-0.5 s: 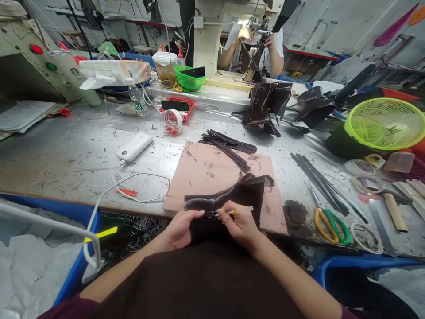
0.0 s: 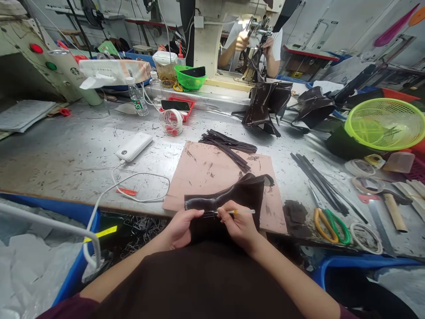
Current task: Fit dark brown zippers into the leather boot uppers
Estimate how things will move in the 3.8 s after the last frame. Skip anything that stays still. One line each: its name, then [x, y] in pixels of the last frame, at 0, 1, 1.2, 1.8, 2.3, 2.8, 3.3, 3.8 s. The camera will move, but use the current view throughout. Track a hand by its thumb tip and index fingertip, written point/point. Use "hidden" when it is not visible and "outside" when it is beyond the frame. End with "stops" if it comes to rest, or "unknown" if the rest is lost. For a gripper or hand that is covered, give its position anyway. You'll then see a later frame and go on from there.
thin silver marking pen: [234, 212] [241, 211] [241, 211] [240, 210] [241, 210] [241, 212] [240, 213] [244, 219]
right hand: [221, 209]/[221, 218] [227, 207]/[226, 217] [226, 207]/[226, 217] [226, 207]/[226, 218] [226, 208]/[226, 218] [226, 208]/[225, 217] [225, 210]/[227, 221] [236, 212]/[236, 227]

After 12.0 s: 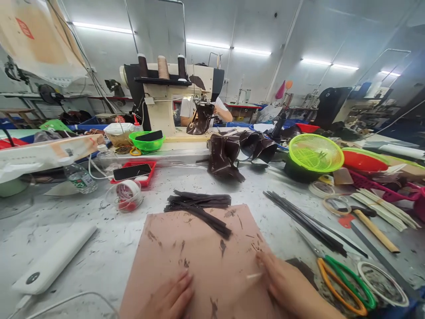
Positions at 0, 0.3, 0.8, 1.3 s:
thin silver marking pen: [255, 276] outside hidden hidden
left hand: [180, 305]/[194, 289] [183, 311]/[195, 292] [181, 232]/[185, 230] [193, 212]/[200, 211]
right hand: [276, 281]/[255, 257] [258, 288]/[243, 276] [249, 222]/[250, 221] [211, 236]/[210, 238]

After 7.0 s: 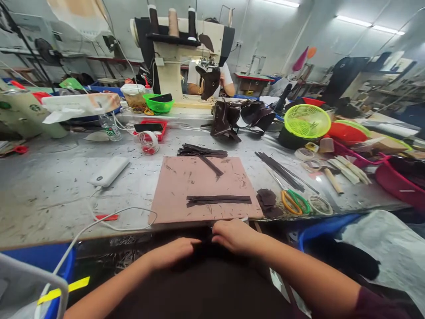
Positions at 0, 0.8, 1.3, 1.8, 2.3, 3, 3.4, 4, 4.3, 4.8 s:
dark brown leather boot upper: [207, 248] [206, 220] [206, 222] [205, 220] [205, 220] [206, 220] [212, 221] [223, 220] [228, 221] [230, 217]
left hand: [198, 247]/[211, 249] [195, 214]/[199, 213] [189, 215]/[197, 214] [190, 214]/[198, 210] [191, 215]/[198, 211] [206, 234]/[200, 208] [213, 239]/[205, 208] [220, 238]/[216, 212] [224, 232]/[223, 213] [230, 235]/[224, 215]
right hand: [213, 240]/[213, 240] [212, 211]/[211, 212] [211, 212]/[212, 215] [210, 208]/[211, 213] [210, 208]/[213, 213] [211, 205]/[216, 210] [212, 205]/[218, 207] [223, 203]/[227, 208] [231, 203]/[237, 202] [235, 200]/[241, 202]

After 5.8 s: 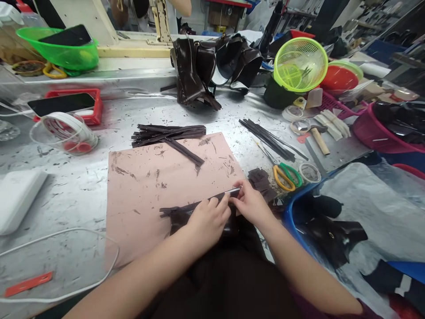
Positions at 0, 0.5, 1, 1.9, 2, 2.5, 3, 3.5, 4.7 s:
dark brown leather boot upper: [224, 227] [225, 222] [221, 223] [221, 224] [221, 225] [221, 216] [219, 219] [228, 238] [226, 242]
dark brown zipper: [201, 203] [200, 201] [198, 204] [194, 203] [189, 206] [187, 205] [191, 208] [187, 219] [182, 223]
scissors with yellow and green handles: [283, 173] [283, 173] [280, 196] [254, 233] [268, 228] [278, 218] [292, 172] [309, 188] [309, 188]
left hand: [221, 219]/[226, 207] [223, 208]/[230, 194] [222, 211]/[226, 199] [222, 212]/[226, 200] [222, 211]/[227, 197] [218, 207]/[216, 188] [222, 201]/[222, 200] [230, 209]/[238, 203] [232, 215]/[235, 211]
right hand: [232, 198]/[233, 188] [247, 202]/[242, 200] [275, 201]/[271, 182] [242, 225]/[236, 222] [258, 217]/[247, 216] [274, 219]/[273, 201] [274, 175]/[269, 170] [241, 202]/[235, 205] [244, 202]/[243, 205]

